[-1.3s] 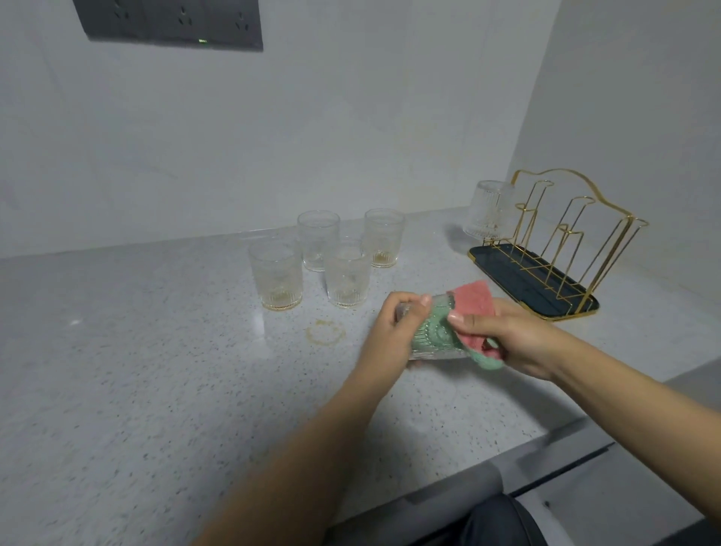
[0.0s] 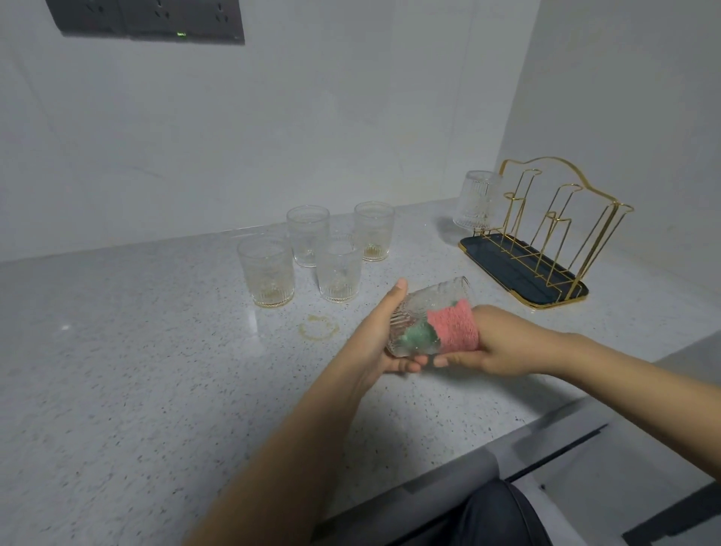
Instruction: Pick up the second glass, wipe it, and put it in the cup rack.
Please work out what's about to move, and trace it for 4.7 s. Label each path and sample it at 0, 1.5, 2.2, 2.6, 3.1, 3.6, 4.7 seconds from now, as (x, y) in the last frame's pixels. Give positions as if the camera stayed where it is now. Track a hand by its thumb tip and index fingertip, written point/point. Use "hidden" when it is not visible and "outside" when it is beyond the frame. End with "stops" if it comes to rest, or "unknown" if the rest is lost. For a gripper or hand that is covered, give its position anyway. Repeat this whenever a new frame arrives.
pink and green cloth: (444, 330) (463, 335) (461, 350) (474, 339) (499, 303) (474, 313) (496, 282)
clear ribbed glass: (430, 320) (457, 324) (452, 327) (460, 320) (461, 331) (427, 277) (448, 302)
left hand: (408, 278)/(437, 323) (442, 282)/(451, 320) (438, 289)/(455, 336) (449, 287)/(469, 325) (469, 320)/(488, 326) (456, 260)/(454, 270) (479, 303)/(463, 279)
right hand: (429, 359)/(426, 349) (444, 365)/(442, 360) (446, 367)/(446, 359) (453, 369)/(450, 355) (497, 343)/(490, 327) (472, 290)/(437, 314) (518, 264)/(480, 266)

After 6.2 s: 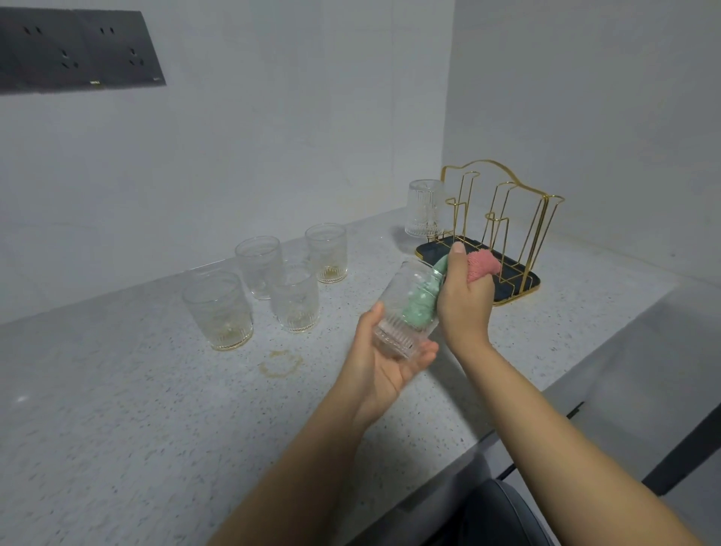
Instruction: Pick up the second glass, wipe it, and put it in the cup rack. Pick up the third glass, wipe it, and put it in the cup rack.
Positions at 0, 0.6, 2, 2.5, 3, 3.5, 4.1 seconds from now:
pink and green cloth: (444, 284) (450, 281) (477, 268) (477, 282) (460, 287) (461, 288) (418, 304)
clear ribbed glass: (409, 308) (415, 306) (406, 301) (423, 196) (452, 208) (451, 226) (450, 224)
left hand: (391, 303)/(416, 312) (397, 298)/(416, 316) (392, 296)/(401, 300) (432, 171)/(387, 171) (479, 181)/(446, 164) (476, 204)/(444, 181) (388, 269)/(376, 256)
right hand: (454, 244)/(449, 283) (461, 242)/(456, 280) (502, 236)/(486, 265) (491, 250)/(479, 277) (471, 258)/(459, 282) (476, 257)/(458, 278) (433, 274)/(424, 293)

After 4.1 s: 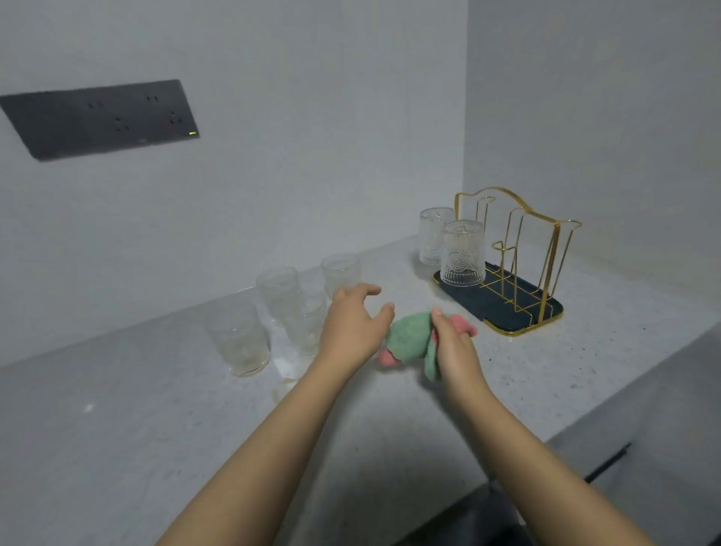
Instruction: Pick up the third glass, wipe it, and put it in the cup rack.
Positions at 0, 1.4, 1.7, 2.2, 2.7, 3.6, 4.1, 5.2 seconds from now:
pink and green cloth: (419, 338) (372, 354) (381, 346) (370, 355) (397, 335) (383, 336) (373, 336) (389, 338)
clear ribbed glass: (306, 322) (343, 362) (343, 368) (335, 365) (361, 369) (359, 377) (339, 377) (364, 376)
left hand: (390, 302)/(380, 288) (359, 333)/(356, 339) (349, 346)/(357, 342) (347, 342)/(354, 339) (347, 350)/(347, 323) (334, 339)/(365, 342) (355, 344)/(350, 335) (380, 365)/(370, 346)
right hand: (435, 307)/(425, 326) (355, 354)/(354, 315) (359, 343)/(344, 338) (348, 351)/(352, 320) (384, 328)/(361, 337) (376, 330)/(348, 343) (358, 331)/(345, 313) (399, 322)/(374, 331)

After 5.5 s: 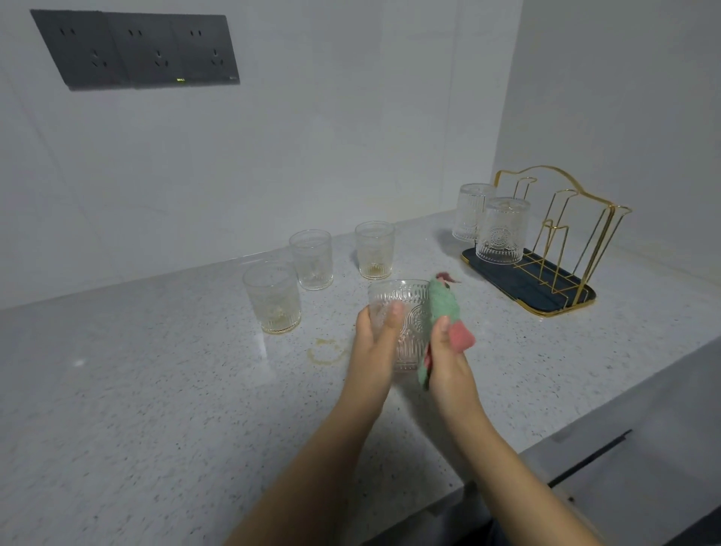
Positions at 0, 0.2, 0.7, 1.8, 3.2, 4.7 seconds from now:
pink and green cloth: (445, 319) (464, 285) (449, 356) (456, 319) (451, 351) (452, 372)
clear ribbed glass: (400, 323) (425, 335) (426, 368) (437, 330) (440, 348) (439, 365)
left hand: (408, 301)/(396, 295) (443, 325)/(429, 307) (444, 362)/(447, 347) (418, 310)/(422, 303) (417, 314)/(448, 356) (429, 324)/(449, 368)
right hand: (439, 311)/(406, 310) (475, 273)/(432, 282) (436, 385)/(416, 403) (438, 342)/(419, 331) (436, 386)/(435, 385) (439, 415)/(434, 404)

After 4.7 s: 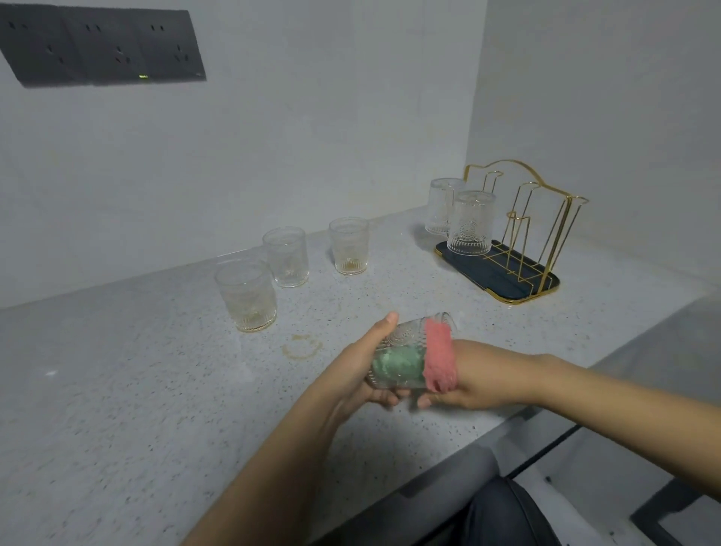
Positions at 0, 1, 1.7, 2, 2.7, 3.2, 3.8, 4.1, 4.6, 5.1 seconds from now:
pink and green cloth: (421, 359) (459, 320) (473, 310) (464, 293) (457, 281) (513, 309) (538, 298) (512, 267) (539, 284) (534, 277)
clear ribbed glass: (410, 353) (444, 323) (455, 312) (444, 301) (430, 319) (453, 280) (473, 291) (490, 320) (499, 305) (482, 292)
left hand: (399, 314)/(420, 356) (440, 303)/(433, 308) (446, 277)/(446, 305) (439, 270)/(461, 297) (440, 317)/(460, 317) (471, 260)/(505, 272) (502, 281)/(523, 296) (528, 320)/(502, 297) (507, 273)/(526, 307) (471, 274)/(491, 298)
right hand: (409, 400)/(405, 391) (447, 351)/(432, 343) (466, 360)/(445, 347) (447, 313)/(437, 311) (441, 319)/(442, 309) (494, 297)/(461, 315) (541, 271)/(512, 283) (550, 239)/(516, 261) (557, 243)/(554, 277) (543, 239)/(534, 280)

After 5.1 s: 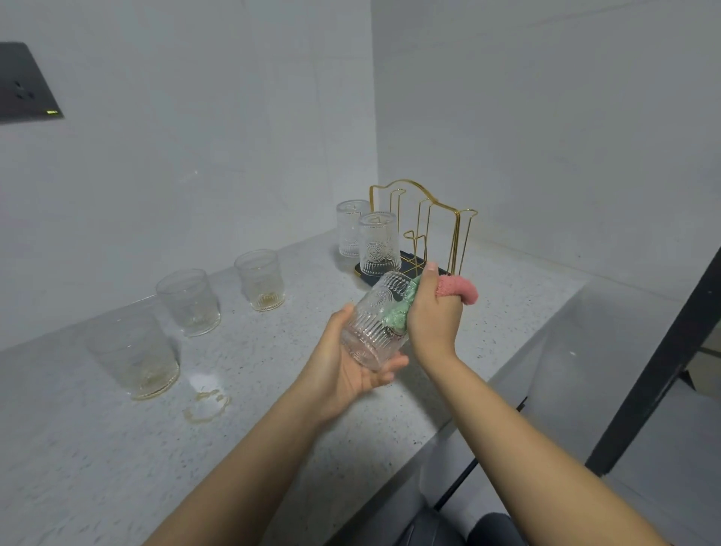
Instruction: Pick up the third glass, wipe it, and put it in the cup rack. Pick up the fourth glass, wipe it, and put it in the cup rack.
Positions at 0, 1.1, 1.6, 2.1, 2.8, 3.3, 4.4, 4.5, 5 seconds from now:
pink and green cloth: (426, 298) (421, 287) (423, 285) (467, 279) (466, 289) (478, 288) (416, 285) (413, 286) (374, 306)
clear ribbed glass: (379, 242) (379, 242) (379, 242) (379, 242) (379, 242) (379, 242) (404, 227) (404, 226) (397, 228)
clear ribbed glass: (381, 320) (375, 308) (372, 303) (399, 200) (421, 258) (431, 268) (362, 243) (360, 242) (355, 239)
gold wire cup rack with dark tray: (417, 245) (417, 245) (417, 245) (417, 245) (417, 245) (429, 251) (415, 260) stops
left hand: (367, 304)/(395, 322) (374, 300)/(372, 304) (366, 303)/(363, 301) (409, 198)/(370, 174) (443, 241)/(415, 215) (466, 198)/(418, 187) (366, 219)/(387, 199) (366, 219)/(383, 200) (332, 247)/(339, 227)
right hand: (429, 260)/(424, 303) (425, 249)/(421, 288) (435, 247)/(419, 286) (493, 248)/(460, 267) (485, 257)/(449, 281) (495, 259)/(460, 280) (425, 257)/(401, 281) (422, 257)/(399, 282) (381, 273)/(350, 311)

